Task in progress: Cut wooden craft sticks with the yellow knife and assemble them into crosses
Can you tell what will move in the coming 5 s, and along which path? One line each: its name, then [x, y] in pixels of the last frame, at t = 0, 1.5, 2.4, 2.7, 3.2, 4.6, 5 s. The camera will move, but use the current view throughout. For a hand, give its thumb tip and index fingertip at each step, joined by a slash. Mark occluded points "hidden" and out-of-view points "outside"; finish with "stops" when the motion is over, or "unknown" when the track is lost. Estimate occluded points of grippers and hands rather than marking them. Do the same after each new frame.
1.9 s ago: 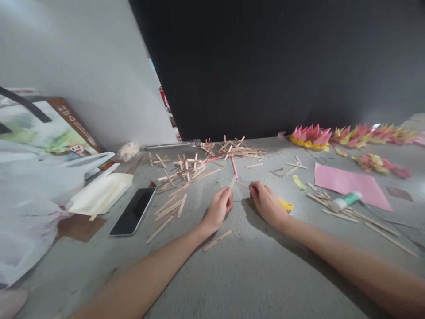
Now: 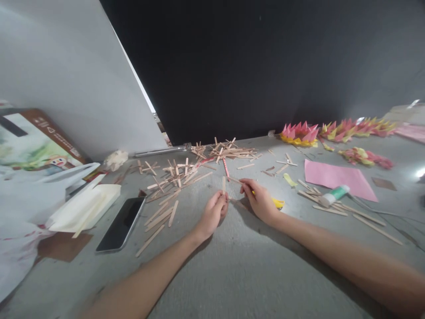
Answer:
wooden craft stick: [224, 187] [229, 189] [219, 185] [217, 183] [219, 186] [218, 194] [217, 196]
wooden craft stick: [232, 200] [232, 200] [232, 200] [241, 186] [236, 190] stops
wooden craft stick: [237, 181] [226, 195] [215, 189] [214, 188] [216, 191] [219, 198] [218, 199]
left hand: [227, 193]/[226, 203] [230, 195]/[229, 204] [221, 192]/[226, 196] [218, 192]/[223, 195] [220, 196]/[226, 198] [228, 202]/[229, 207] [229, 201]/[233, 207]
right hand: [244, 187]/[239, 184] [237, 200]/[229, 196] [239, 201]/[237, 203] [243, 188]/[244, 193] [239, 192]/[241, 190] [237, 194]/[235, 193] [236, 197]/[237, 198]

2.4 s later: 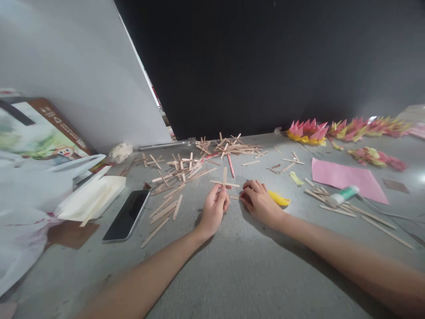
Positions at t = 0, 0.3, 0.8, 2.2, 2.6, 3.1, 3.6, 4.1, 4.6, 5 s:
wooden craft stick: [224, 180] [222, 178] [224, 181] [222, 189] [222, 191] [224, 192] [225, 192] [226, 193] [227, 194] hidden
wooden craft stick: [236, 198] [247, 182] [242, 185] [243, 189] stops
wooden craft stick: [224, 183] [223, 182] [225, 186] [225, 193] [226, 195] [226, 196] [227, 195] [228, 196] [229, 198] [231, 198]
left hand: [226, 187]/[231, 191] [224, 187]/[228, 190] [226, 191]/[231, 193] [233, 197]/[234, 202] [234, 197]/[238, 203] [235, 198]/[238, 203] [236, 198]/[237, 203] [236, 199]/[235, 202] [237, 202]/[235, 207] [237, 202]/[237, 206]
right hand: [243, 197]/[241, 198] [249, 184]/[249, 189] [246, 188]/[246, 186] [243, 190]/[241, 189] [242, 193]/[243, 193] [243, 193]/[244, 196] [243, 195]/[241, 191] [243, 194]/[243, 192] [243, 195]/[242, 192] [245, 188]/[241, 192]

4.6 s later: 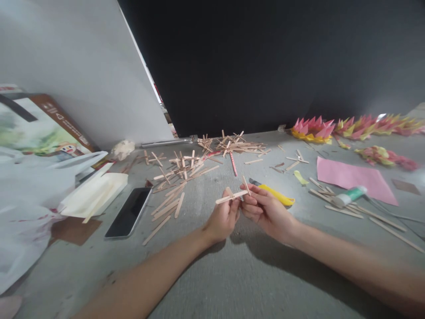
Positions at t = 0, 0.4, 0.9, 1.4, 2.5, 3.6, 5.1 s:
wooden craft stick: [230, 192] hidden hidden hidden [238, 200] hidden [243, 193]
wooden craft stick: [247, 187] [248, 188] [250, 183] [253, 182] [249, 182] [251, 186] [249, 195]
wooden craft stick: [232, 197] [233, 197] [235, 197] [242, 190] [245, 189] [242, 190] [241, 198]
left hand: [239, 201]/[238, 206] [239, 201]/[239, 205] [244, 201]/[248, 204] [235, 189]/[243, 198] [241, 193]/[239, 198] stops
right hand: [246, 194]/[245, 190] [248, 187]/[243, 190] [247, 185]/[250, 197] [250, 182]/[255, 193] [251, 188]/[251, 191] [252, 194]/[244, 184] [247, 200]/[246, 194]

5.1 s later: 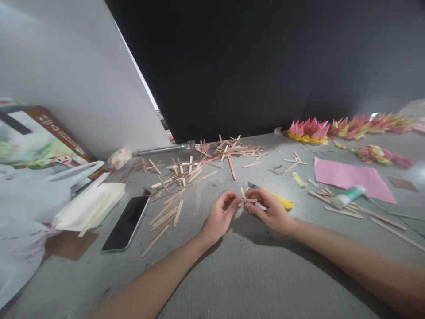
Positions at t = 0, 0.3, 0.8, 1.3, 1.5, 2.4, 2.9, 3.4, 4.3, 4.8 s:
wooden craft stick: [249, 200] [248, 203] [247, 202] [251, 198] [241, 197] [247, 202] [243, 200] [243, 203] [242, 200] [241, 199]
left hand: [240, 199]/[239, 201] [236, 195]/[235, 195] [237, 196]/[236, 211] [242, 200]/[241, 210] [244, 204]/[244, 207] [242, 201]/[239, 190] [245, 201]/[239, 191] [241, 200]/[237, 189] [244, 201]/[240, 202] [246, 203]/[243, 197]

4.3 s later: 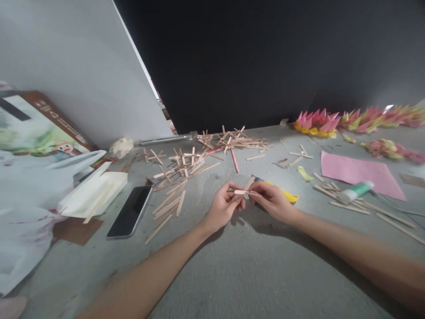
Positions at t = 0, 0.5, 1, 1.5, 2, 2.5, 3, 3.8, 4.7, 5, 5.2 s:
right hand: [250, 194]/[249, 198] [250, 193]/[250, 198] [248, 195]/[248, 199] [245, 196]/[253, 206] [246, 197]/[248, 202] [245, 197]/[252, 204] [245, 196]/[247, 199] [245, 196]/[252, 203] stops

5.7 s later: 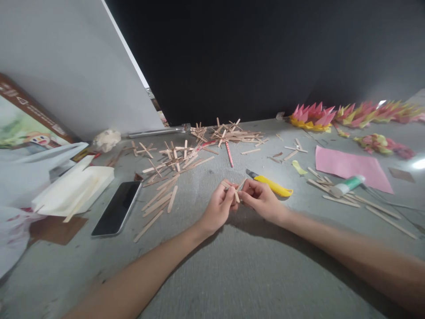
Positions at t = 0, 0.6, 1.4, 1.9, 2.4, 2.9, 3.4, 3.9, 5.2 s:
wooden craft stick: [240, 185] [245, 193] [246, 189] [245, 187] stops
wooden craft stick: [236, 195] [243, 203] [246, 198] [246, 197] [245, 198] [246, 198] [244, 197] [247, 194] [244, 201]
wooden craft stick: [229, 186] [233, 197] [234, 192] [235, 191] [235, 191] [235, 190] [234, 191] [235, 192] [236, 195]
left hand: [237, 187]/[236, 193] [238, 201]/[244, 192] [241, 195]/[244, 190] [240, 194]/[243, 190] [240, 193]/[241, 191] [240, 194]/[241, 192] [241, 193]/[241, 190] [244, 193]/[241, 186] [251, 201]/[242, 176]
right hand: [237, 192]/[247, 200] [245, 201]/[242, 195] [247, 195]/[244, 194] [245, 194]/[243, 192] [245, 195]/[243, 195] [246, 195]/[242, 197] [245, 192]/[243, 194] [245, 190]/[243, 189] [244, 194]/[245, 199]

